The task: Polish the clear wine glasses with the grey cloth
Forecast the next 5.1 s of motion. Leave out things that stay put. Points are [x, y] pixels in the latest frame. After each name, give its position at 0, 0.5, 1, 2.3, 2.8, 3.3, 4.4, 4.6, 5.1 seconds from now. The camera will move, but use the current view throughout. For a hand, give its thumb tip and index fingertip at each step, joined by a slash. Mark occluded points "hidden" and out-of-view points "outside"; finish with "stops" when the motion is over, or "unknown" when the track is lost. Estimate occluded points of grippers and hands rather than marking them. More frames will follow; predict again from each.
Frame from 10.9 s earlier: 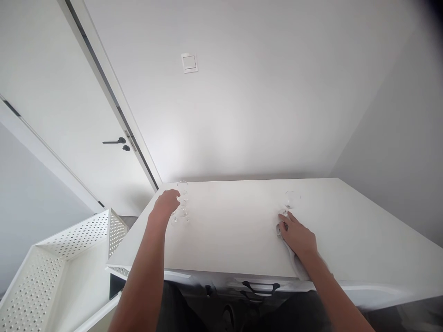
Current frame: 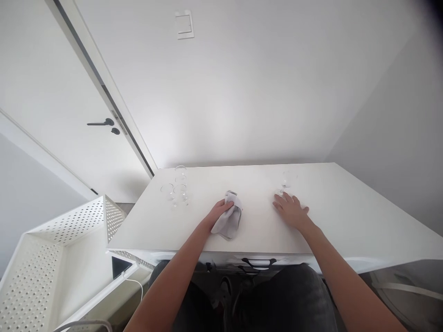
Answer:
grey cloth: [229, 218] [229, 216] [240, 190] [239, 179] [239, 185] [239, 182] [235, 183] [239, 182] [240, 181]
clear wine glass: hidden hidden [230, 197] [231, 183] [233, 187] [233, 183] [230, 183] [233, 181] [232, 181]
left hand: [234, 201]/[237, 204] [229, 196]/[232, 207] [218, 198]/[221, 202] [228, 189]/[225, 183] [233, 193]/[229, 187] [227, 186]/[224, 182] [215, 179]/[214, 186] stops
right hand: [278, 200]/[275, 195] [234, 209]/[234, 206] [247, 176]/[241, 179] [241, 177]/[242, 174] [242, 177]/[240, 169] [239, 180]/[238, 171] [234, 186]/[233, 174] [240, 178]/[237, 173] [238, 179]/[236, 173]

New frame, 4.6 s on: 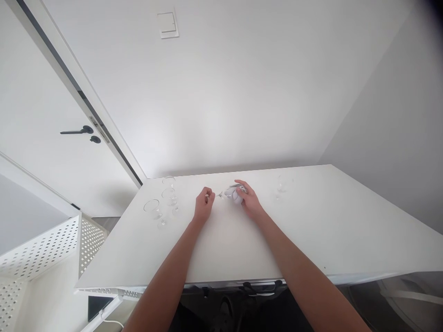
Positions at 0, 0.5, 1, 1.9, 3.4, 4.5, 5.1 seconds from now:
left hand: [213, 193]/[211, 198] [211, 192]/[210, 197] [210, 190]/[208, 198] [213, 192]/[212, 198] [224, 198]/[227, 205] [228, 202]/[229, 208] [224, 197]/[226, 199]
right hand: [237, 189]/[233, 182] [234, 191]/[232, 183] [231, 196]/[230, 185] [231, 198]/[231, 186] [244, 183]/[234, 182] stops

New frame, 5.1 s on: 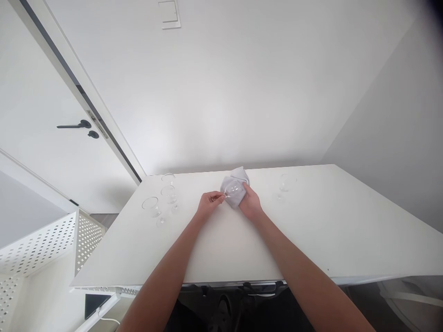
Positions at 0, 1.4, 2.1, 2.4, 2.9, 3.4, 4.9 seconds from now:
grey cloth: [235, 186] [234, 188] [237, 185] [233, 189] [221, 196] [228, 197] [226, 208]
clear wine glass: [231, 191] [228, 189] [233, 193] [220, 187] [217, 185] [219, 189] [216, 192]
left hand: [224, 196]/[226, 198] [225, 196]/[223, 196] [228, 198]/[229, 206] [223, 193]/[225, 193] [216, 189]/[220, 197] [222, 193]/[225, 192] [215, 189]/[216, 182]
right hand: [245, 181]/[238, 180] [242, 182]/[236, 179] [245, 181]/[236, 181] [237, 186]/[232, 182] [230, 196]/[222, 197] [225, 200]/[224, 195] [224, 198]/[227, 198]

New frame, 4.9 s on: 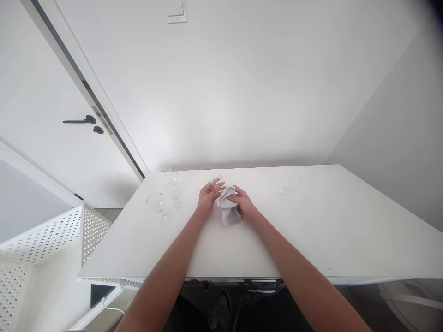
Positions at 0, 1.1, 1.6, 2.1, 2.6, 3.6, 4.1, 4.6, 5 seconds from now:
grey cloth: [229, 206] [238, 190] [240, 192] [237, 193] [238, 191] [241, 189] [236, 191] [239, 203] [226, 202]
left hand: [219, 186]/[219, 180] [212, 184]/[209, 175] [234, 200]/[230, 183] [231, 198]/[228, 182] [233, 200]/[229, 184] [232, 199]/[228, 183] [227, 194]/[222, 180] [218, 186]/[211, 176] [222, 188]/[216, 177]
right hand: [228, 196]/[231, 195] [247, 181]/[242, 182] [239, 186]/[240, 184] [238, 189]/[237, 186] [238, 188]/[236, 186] [247, 180]/[240, 181] [244, 181]/[236, 181] [244, 196]/[238, 178] [224, 207]/[219, 202]

